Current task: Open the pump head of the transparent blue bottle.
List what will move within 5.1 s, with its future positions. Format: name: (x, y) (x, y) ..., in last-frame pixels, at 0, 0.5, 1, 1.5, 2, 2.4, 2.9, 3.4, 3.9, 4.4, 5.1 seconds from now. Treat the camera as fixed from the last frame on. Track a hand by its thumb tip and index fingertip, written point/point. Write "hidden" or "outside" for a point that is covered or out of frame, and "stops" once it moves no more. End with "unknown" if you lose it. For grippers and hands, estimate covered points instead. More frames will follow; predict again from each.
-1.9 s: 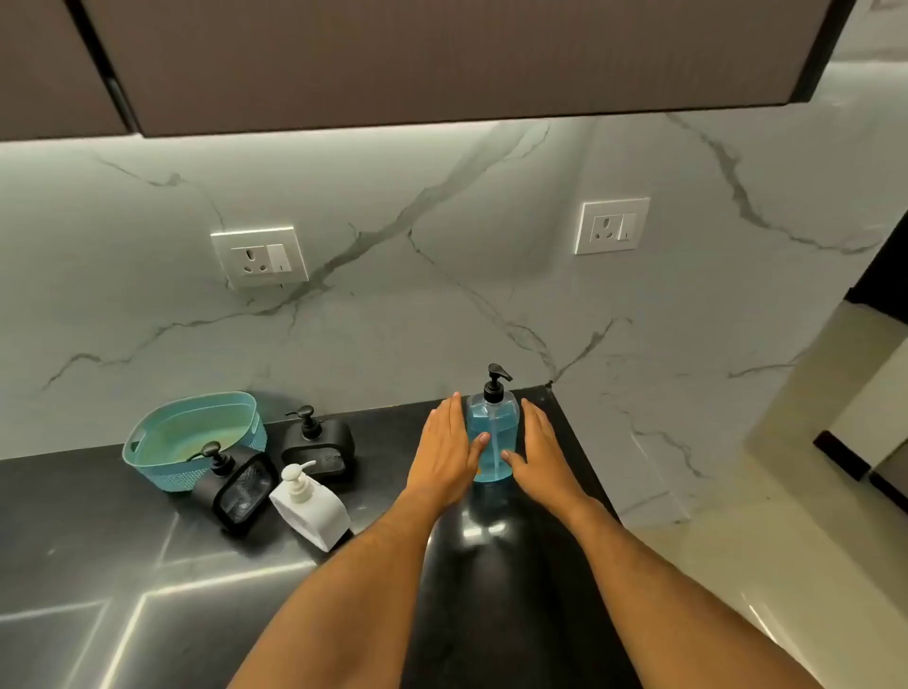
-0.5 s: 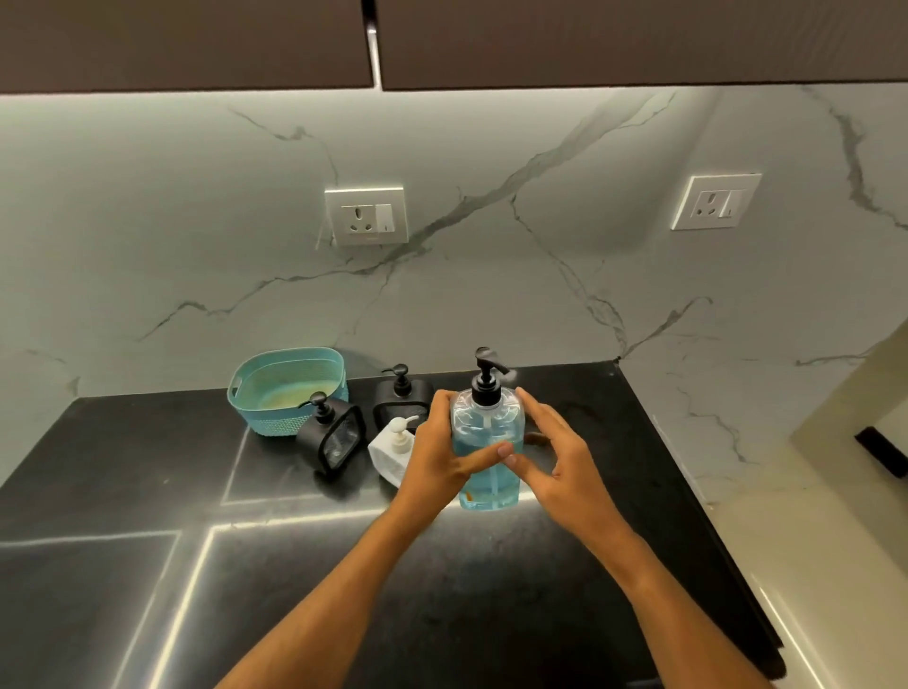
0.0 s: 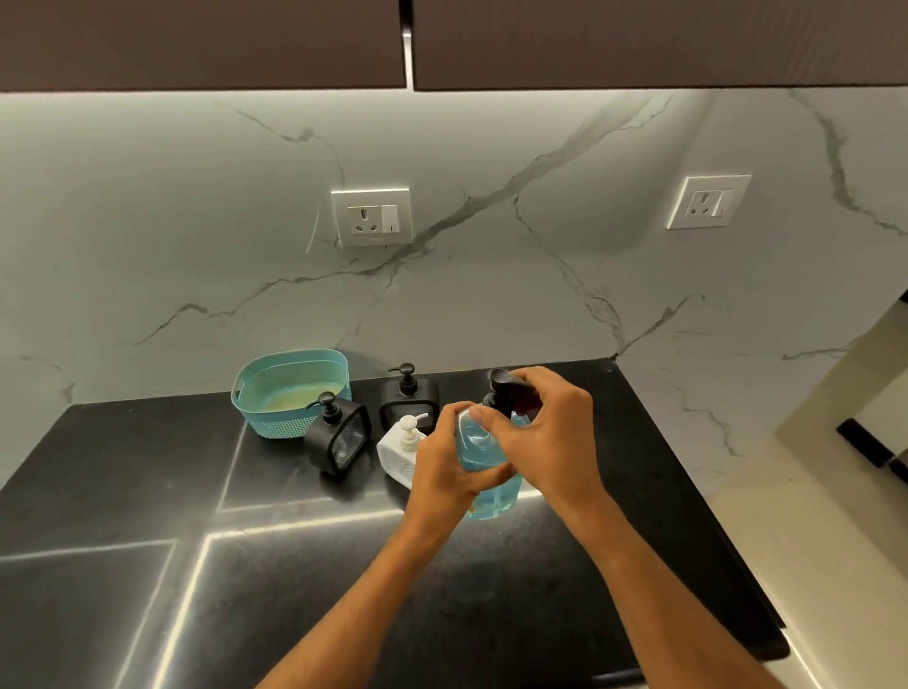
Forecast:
transparent blue bottle: (488, 460) (488, 453) (500, 451) (506, 450) (516, 451) (526, 450) (538, 452) (534, 452) (537, 443) (540, 441) (548, 430)
black pump head with tube: (502, 393) (490, 383) (509, 380) (522, 382) (532, 380) (539, 381) (555, 376) (582, 323) (622, 286) (641, 280) (726, 288)
left hand: (523, 459)/(484, 409) (518, 445)/(478, 397) (535, 442)/(490, 395) (541, 447)/(504, 399) (551, 443)/(509, 399) (564, 436)/(518, 391) (573, 439)/(527, 396) (562, 445)/(520, 401) (564, 440)/(523, 397) (567, 438)/(528, 396) (574, 425)/(536, 384)
right hand: (474, 407)/(497, 381) (497, 400)/(525, 341) (499, 395)/(527, 335) (490, 398)/(525, 358) (507, 393)/(531, 366) (520, 406)/(531, 352) (531, 399)/(556, 347) (560, 343)/(590, 284) (603, 297)/(637, 242) (622, 285)/(662, 236) (711, 289)/(768, 250)

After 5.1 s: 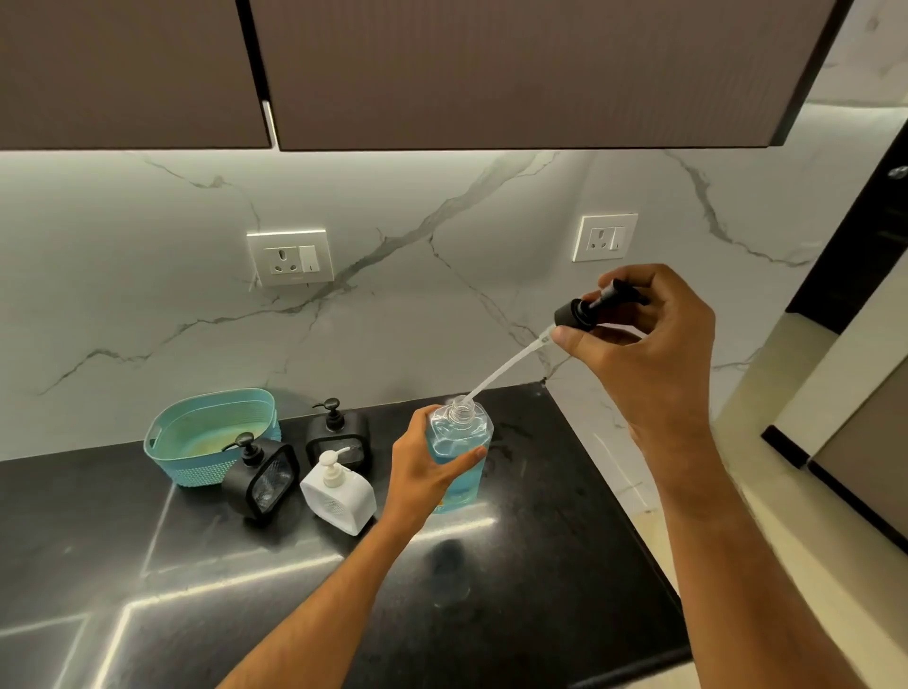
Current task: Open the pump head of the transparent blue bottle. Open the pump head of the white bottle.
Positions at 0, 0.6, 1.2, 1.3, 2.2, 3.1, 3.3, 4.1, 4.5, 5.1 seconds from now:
transparent blue bottle: (458, 455) (469, 443) (474, 431) (473, 430) (480, 408) stops
black pump head with tube: (573, 315) (622, 332) (616, 382) (606, 398) (562, 449) (563, 459) (562, 456) (447, 489) stops
white bottle: (338, 497) (338, 497) (338, 497) (338, 497) (338, 497) (338, 497) (338, 497) (340, 493) (344, 500) (355, 485)
white pump head with tube: (332, 467) (332, 467) (332, 467) (332, 467) (332, 467) (332, 467) (332, 467) (333, 469) (333, 472) (341, 450)
left hand: (481, 448)/(447, 411) (491, 433)/(459, 401) (495, 424)/(468, 398) (494, 422)/(467, 397) (495, 402)/(472, 381) (490, 411)/(459, 377) (483, 417)/(444, 381) (342, 515)/(294, 475) (343, 511)/(313, 463) (358, 491)/(335, 467)
right hand: (559, 317)/(603, 283) (601, 338)/(628, 317) (585, 414)/(610, 410) (578, 438)/(600, 428) (549, 520)/(558, 492) (544, 517)/(561, 492) (547, 507)/(568, 481) (334, 519)/(358, 470) (343, 511)/(350, 476) (328, 469)/(358, 430)

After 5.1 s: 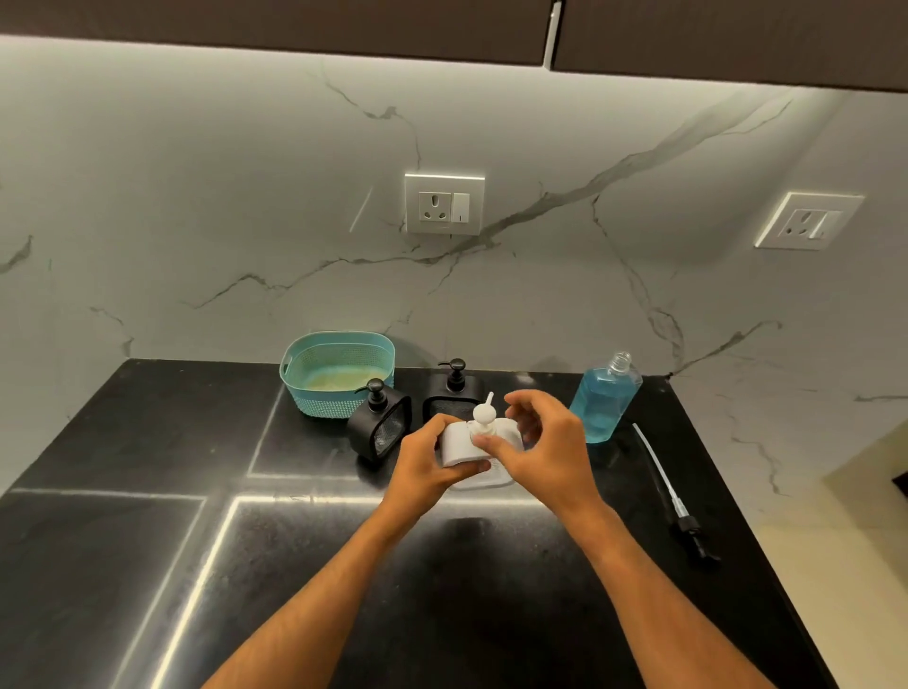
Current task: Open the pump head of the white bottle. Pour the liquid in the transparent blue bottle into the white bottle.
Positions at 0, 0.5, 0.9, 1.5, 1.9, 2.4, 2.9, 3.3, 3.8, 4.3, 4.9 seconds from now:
white bottle: (480, 453) (489, 463) (497, 464) (514, 472) (515, 475) (499, 484) (492, 513) (492, 516) (495, 509) (498, 472) (501, 452)
white pump head with tube: (484, 419) (508, 430) (520, 430) (536, 428) (585, 411) (628, 481) (578, 562) (570, 571) (574, 563) (574, 576) (574, 576)
left hand: (491, 463)/(470, 433) (514, 473)/(487, 440) (523, 473)/(498, 442) (533, 489)/(507, 450) (526, 491)/(504, 457) (508, 506)/(485, 476) (502, 533)/(481, 502) (501, 537)/(480, 506) (502, 528)/(482, 496) (507, 487)/(494, 457) (523, 469)/(493, 454)
right hand: (473, 438)/(503, 401) (485, 453)/(511, 393) (486, 446)/(528, 386) (527, 449)/(524, 403) (571, 416)/(577, 385) (616, 485)/(636, 481) (566, 575)/(574, 550) (557, 584)/(574, 548) (561, 558)/(587, 531) (610, 437)/(648, 403) (596, 417)/(618, 379)

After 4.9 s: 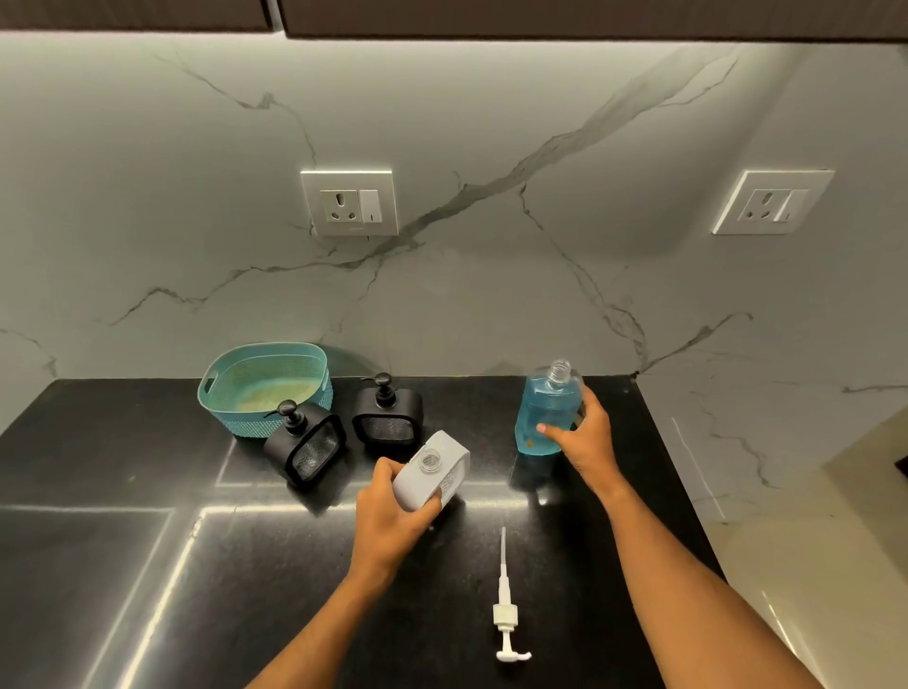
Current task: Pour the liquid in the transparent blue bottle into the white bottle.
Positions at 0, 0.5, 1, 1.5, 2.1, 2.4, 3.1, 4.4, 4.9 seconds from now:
transparent blue bottle: (548, 412) (546, 442) (425, 544) outside hidden hidden hidden hidden hidden
white bottle: (433, 473) (431, 482) (416, 486) (409, 484) (406, 487) (409, 488) stops
left hand: (443, 498)/(412, 481) (452, 504)/(425, 469) (449, 506)/(414, 469) (440, 508)/(402, 467) (440, 513)/(396, 467) stops
right hand: (537, 431)/(563, 387) (525, 438)/(566, 411) (512, 451)/(547, 429) (470, 483)/(509, 433) (473, 500)/(501, 445) (475, 504)/(500, 447) (485, 505)/(497, 443) (493, 501)/(499, 440) (494, 502)/(500, 442)

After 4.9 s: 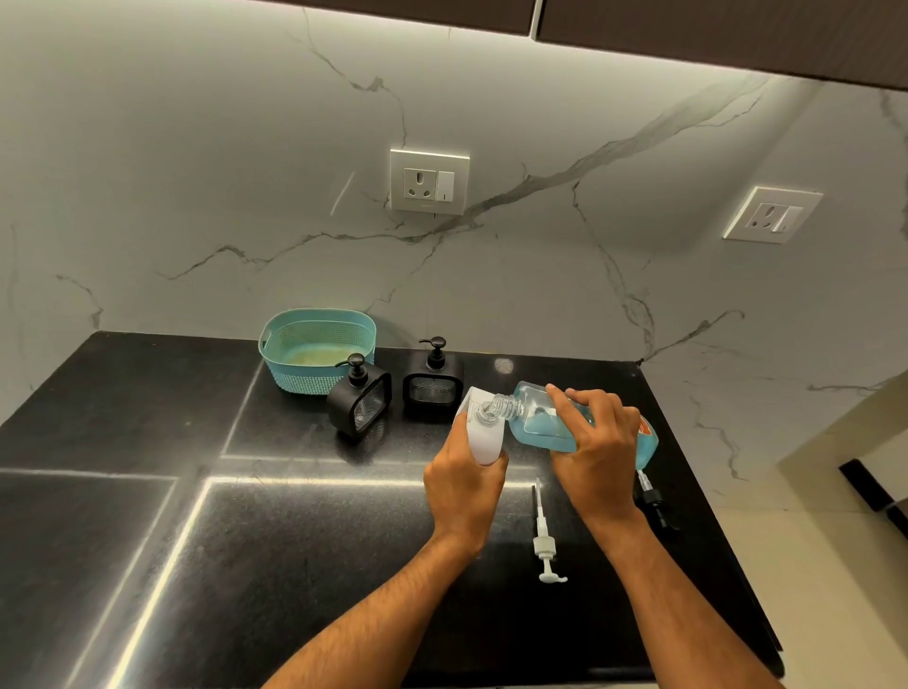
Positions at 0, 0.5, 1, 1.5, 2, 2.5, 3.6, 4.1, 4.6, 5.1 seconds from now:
white bottle: (485, 426) (485, 427) (486, 428) (487, 428) (487, 429) (489, 430) (490, 431) (492, 432) (492, 429) (498, 439)
left hand: (510, 450)/(470, 405) (509, 450)/(471, 405) (509, 450)/(472, 405) (511, 451)/(474, 406) (512, 452)/(474, 407) (513, 454)/(476, 407) (514, 457)/(475, 407) (518, 457)/(480, 411) (517, 453)/(490, 413) (501, 459)/(491, 424)
right hand: (550, 442)/(563, 388) (550, 442)/(564, 388) (550, 443)/(564, 388) (551, 444)/(563, 388) (553, 444)/(564, 390) (556, 445)/(567, 390) (556, 447)/(568, 391) (557, 457)/(570, 396) (549, 452)/(573, 400) (560, 418)/(592, 378)

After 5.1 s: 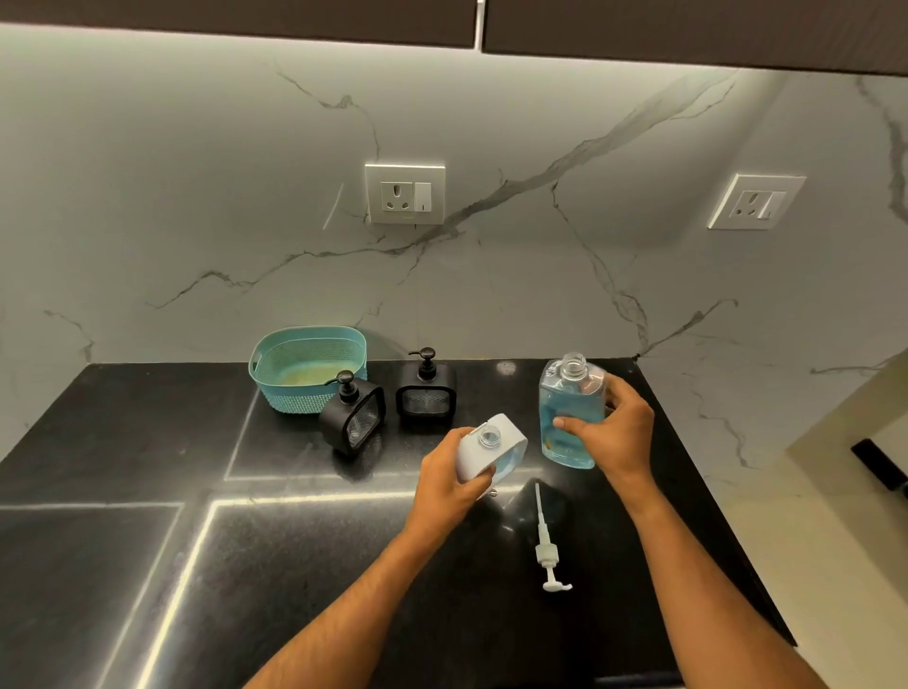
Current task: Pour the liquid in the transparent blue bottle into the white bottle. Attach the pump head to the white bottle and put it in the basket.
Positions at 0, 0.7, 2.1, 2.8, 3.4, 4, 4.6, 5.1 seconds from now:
transparent blue bottle: (572, 413) (566, 368) (556, 365) stops
white bottle: (491, 449) (483, 456) (487, 457) (485, 492) (484, 505) stops
white pump head with tube: (546, 553) (546, 553) (546, 553) (545, 552) (567, 488) (523, 466) (490, 476) (494, 475)
left hand: (495, 469)/(483, 434) (483, 468)/(481, 435) (481, 470)/(481, 436) (482, 508)/(480, 470) (477, 522)/(478, 481) (478, 519)/(478, 482) stops
right hand: (552, 423)/(582, 380) (556, 379)/(575, 340) (558, 380)/(580, 343) (527, 538)/(555, 529) (563, 503)/(574, 490) (512, 481)/(519, 459) (484, 492)/(488, 467) (466, 498)/(490, 444)

